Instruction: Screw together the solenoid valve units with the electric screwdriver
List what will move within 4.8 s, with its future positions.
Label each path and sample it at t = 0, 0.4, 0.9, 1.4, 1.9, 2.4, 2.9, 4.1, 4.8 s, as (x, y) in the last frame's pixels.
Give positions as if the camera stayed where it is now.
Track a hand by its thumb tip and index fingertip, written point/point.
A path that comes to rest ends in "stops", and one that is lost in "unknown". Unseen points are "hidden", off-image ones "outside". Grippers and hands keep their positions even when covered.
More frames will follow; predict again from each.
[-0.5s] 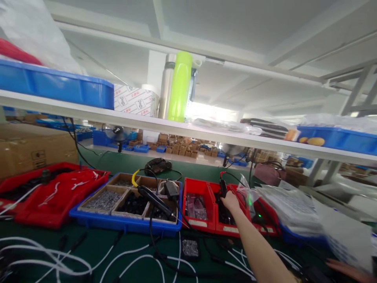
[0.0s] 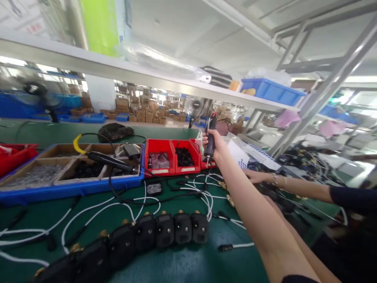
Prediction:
black electric screwdriver with red top: (211, 138) (286, 201) (309, 219) (298, 241) (292, 251) (288, 258) hidden (284, 272) (280, 274)
right hand: (207, 126)/(202, 131) (297, 172)/(257, 175) (299, 223)/(265, 202) unknown

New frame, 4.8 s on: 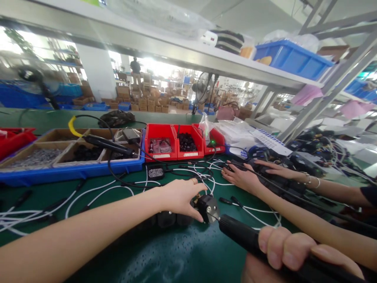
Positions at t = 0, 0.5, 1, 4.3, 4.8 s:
black electric screwdriver with red top: (286, 255) (283, 253) (280, 250) (282, 253) (276, 253)
black solenoid valve unit: (208, 209) (236, 201) stops
black solenoid valve unit: (184, 219) (184, 219) (196, 213) (211, 200) (211, 200)
black solenoid valve unit: (166, 219) (166, 219) (166, 219) (190, 205) (198, 210)
left hand: (200, 223)/(208, 192) (204, 214)/(213, 195) (192, 226)/(208, 206) (182, 217)/(199, 196) (193, 227)/(202, 206)

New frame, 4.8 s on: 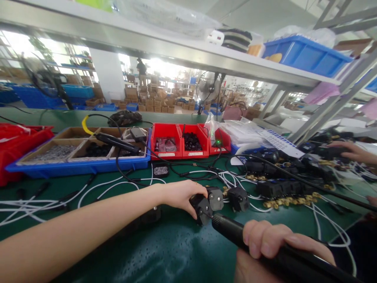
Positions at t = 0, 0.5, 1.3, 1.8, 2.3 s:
black electric screwdriver with red top: (280, 253) (275, 250) (279, 248) (273, 251) (268, 253)
black solenoid valve unit: (201, 208) (201, 209) (203, 207) (214, 196) (200, 202)
black solenoid valve unit: (151, 215) (151, 215) (151, 215) (151, 215) (160, 214)
left hand: (196, 224)/(205, 204) (199, 226)/(207, 204) (204, 222)/(204, 215) (212, 208)/(221, 190) (153, 229)/(170, 215)
right hand: (325, 281)/(289, 245) (267, 255)/(279, 240) outside/(276, 237) unknown

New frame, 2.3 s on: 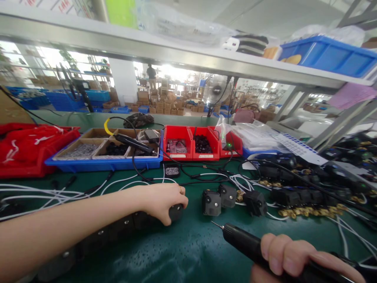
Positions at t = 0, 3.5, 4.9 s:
black electric screwdriver with red top: (286, 260) outside (286, 266)
black solenoid valve unit: (175, 211) (215, 198) (215, 198)
black solenoid valve unit: (143, 219) hidden (202, 216)
left hand: (166, 225)/(182, 213) (175, 223)/(181, 212) (204, 228)/(210, 221)
right hand: (340, 282)/(303, 278) outside outside/(299, 260)

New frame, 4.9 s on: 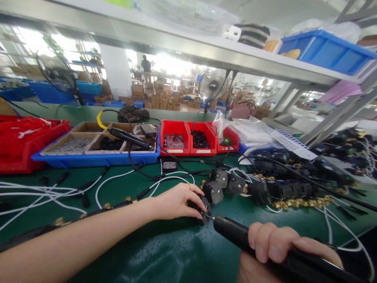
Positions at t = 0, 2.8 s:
black electric screwdriver with red top: (283, 254) (275, 262)
black solenoid valve unit: (200, 210) (212, 193)
left hand: (202, 221)/(207, 214) (187, 232)/(187, 211)
right hand: outside/(295, 247) outside/(288, 252)

